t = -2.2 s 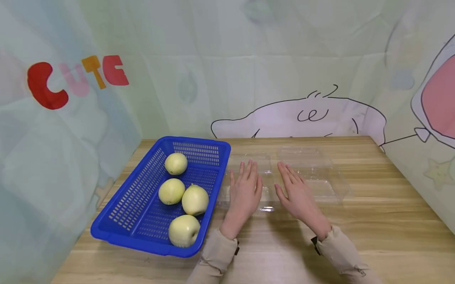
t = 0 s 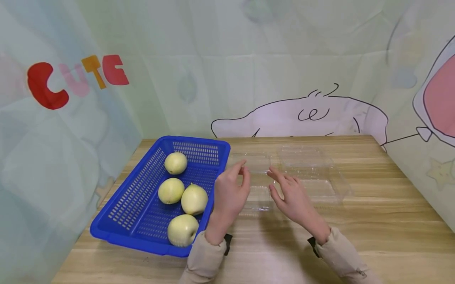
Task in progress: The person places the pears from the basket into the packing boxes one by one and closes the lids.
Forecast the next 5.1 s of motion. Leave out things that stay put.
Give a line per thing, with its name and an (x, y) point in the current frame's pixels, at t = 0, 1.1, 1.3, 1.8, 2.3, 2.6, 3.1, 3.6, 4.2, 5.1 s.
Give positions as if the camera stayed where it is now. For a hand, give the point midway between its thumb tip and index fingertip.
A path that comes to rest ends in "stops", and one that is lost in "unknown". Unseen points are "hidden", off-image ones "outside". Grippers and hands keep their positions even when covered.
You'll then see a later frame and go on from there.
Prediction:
left hand: (238, 164) (204, 155) (194, 155) (178, 164) (162, 164) (151, 163) (131, 166) (127, 171) (120, 180) (108, 192)
right hand: (260, 176) (261, 176) (261, 176) (262, 177) (263, 179) (260, 180) (262, 180) (260, 182) (259, 183) (248, 183)

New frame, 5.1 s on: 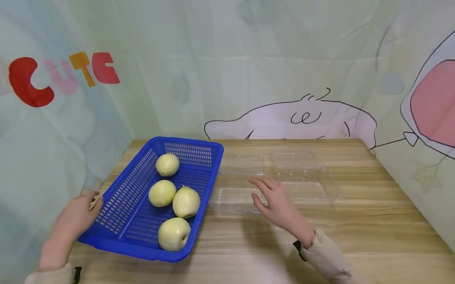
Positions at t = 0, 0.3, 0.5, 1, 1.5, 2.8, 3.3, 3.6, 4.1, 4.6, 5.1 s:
left hand: (95, 195) (101, 192) (101, 191) (106, 190) (109, 191) stops
right hand: (241, 186) (237, 186) (235, 185) (226, 186) (218, 187) (187, 195) (179, 199) (175, 204) (169, 211) (164, 218) (161, 223)

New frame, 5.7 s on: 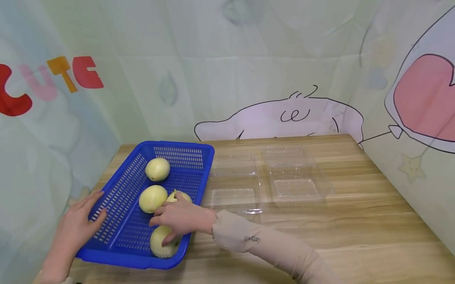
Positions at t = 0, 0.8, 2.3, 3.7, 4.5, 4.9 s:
pale yellow pear: (166, 241) (164, 242) (161, 236) (157, 222) (164, 209) (170, 203)
right hand: (150, 235) (155, 243) (150, 240) (148, 229) (153, 216) (159, 210)

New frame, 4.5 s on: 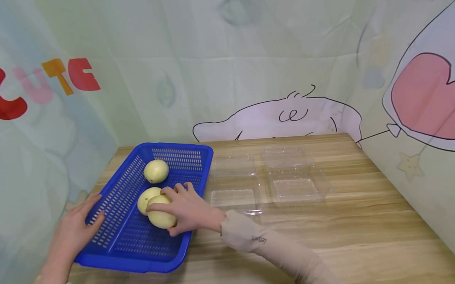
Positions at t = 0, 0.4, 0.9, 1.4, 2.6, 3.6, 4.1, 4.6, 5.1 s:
pale yellow pear: (163, 212) (169, 206) (173, 202) (179, 198) (202, 187) (215, 182) (218, 183) (220, 188) (220, 192)
right hand: (152, 219) (158, 213) (162, 209) (167, 205) (188, 193) (201, 187) (203, 186) (205, 189) (204, 193)

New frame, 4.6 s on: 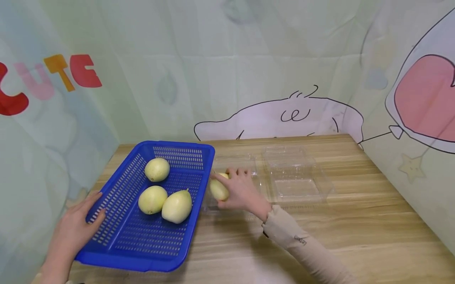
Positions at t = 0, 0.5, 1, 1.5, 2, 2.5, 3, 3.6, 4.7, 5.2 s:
pale yellow pear: (222, 187) (222, 191) (221, 194) stops
right hand: (206, 189) (206, 193) (205, 195) (206, 197) (205, 197) (203, 197) (204, 197) (204, 193) (190, 194) (183, 196)

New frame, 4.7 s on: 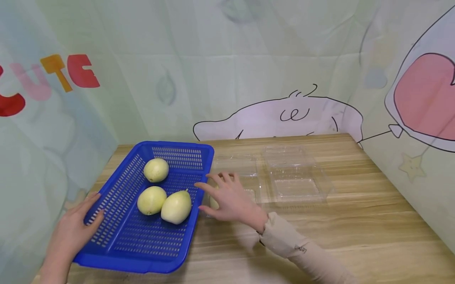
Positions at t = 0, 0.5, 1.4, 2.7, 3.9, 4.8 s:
right hand: (190, 194) (183, 197) (173, 199) (165, 201) (162, 200) (159, 204)

